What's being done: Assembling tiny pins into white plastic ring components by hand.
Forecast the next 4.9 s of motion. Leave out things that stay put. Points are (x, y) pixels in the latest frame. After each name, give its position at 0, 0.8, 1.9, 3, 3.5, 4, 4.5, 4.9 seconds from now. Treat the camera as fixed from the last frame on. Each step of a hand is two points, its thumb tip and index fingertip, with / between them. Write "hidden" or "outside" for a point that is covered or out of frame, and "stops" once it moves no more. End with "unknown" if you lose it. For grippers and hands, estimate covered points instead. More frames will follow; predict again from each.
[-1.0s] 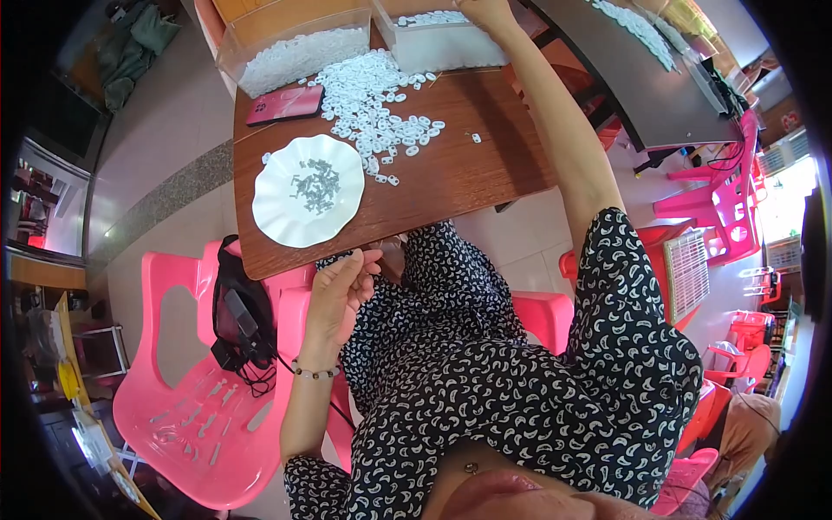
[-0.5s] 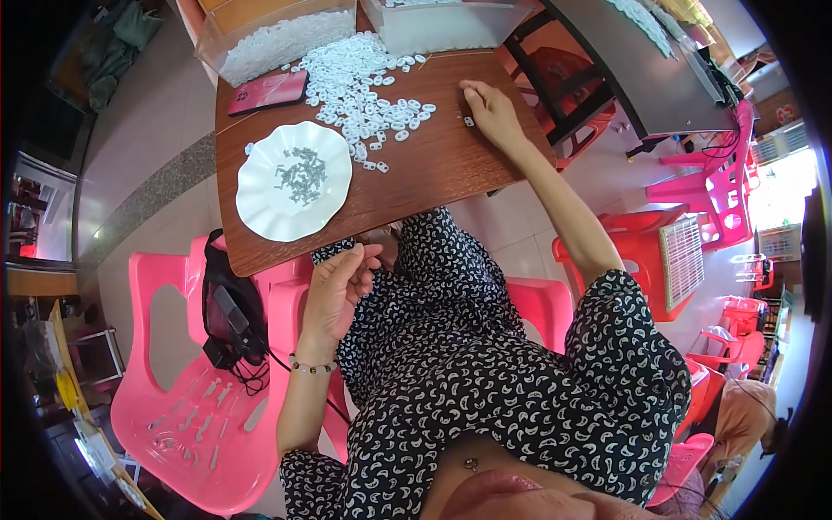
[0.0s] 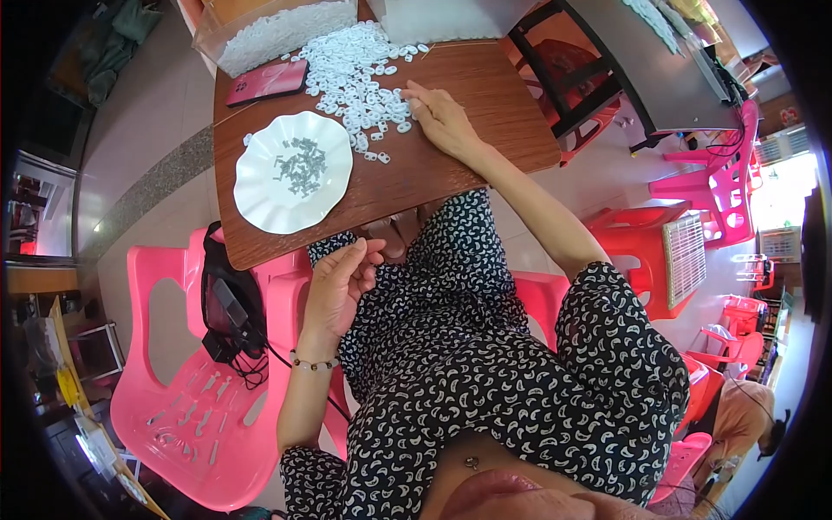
white plastic oval ring: (458, 114) (433, 118) hidden (495, 116) stops
white plastic oval ring: (383, 157) (383, 157) (383, 157) hidden hidden hidden hidden (378, 222)
right hand: (415, 103)/(407, 92) (437, 109)/(431, 108) (488, 119)/(485, 116) (391, 162)/(394, 154) (389, 158)/(393, 151) (391, 161)/(396, 151) (388, 185)/(384, 177) (387, 225)/(379, 214)

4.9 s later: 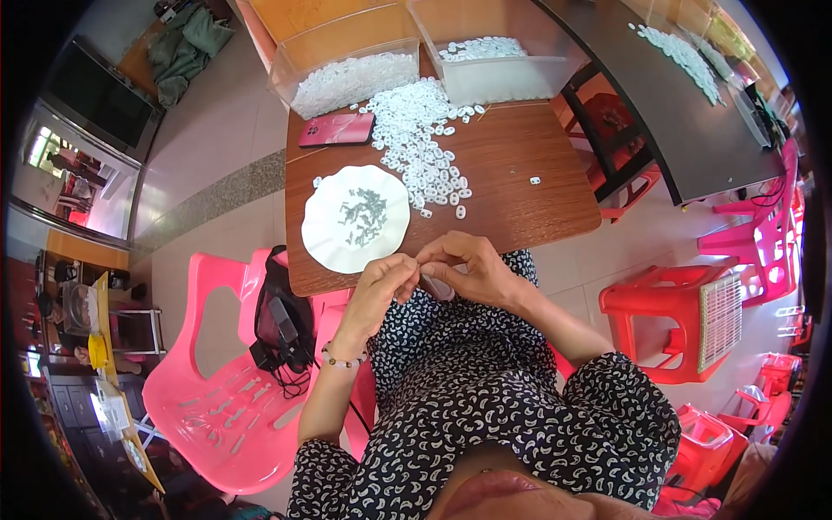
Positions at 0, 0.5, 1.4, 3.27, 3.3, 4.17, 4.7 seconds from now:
white plastic oval ring: (421, 268) (424, 269) (427, 261) (438, 266) stops
left hand: (412, 261)/(417, 282) (417, 262)/(424, 282) (412, 258)/(424, 263) (426, 268)/(430, 271) stops
right hand: (428, 271)/(423, 261) (431, 271)/(432, 266) (437, 259)/(437, 251) (446, 264)/(449, 270) stops

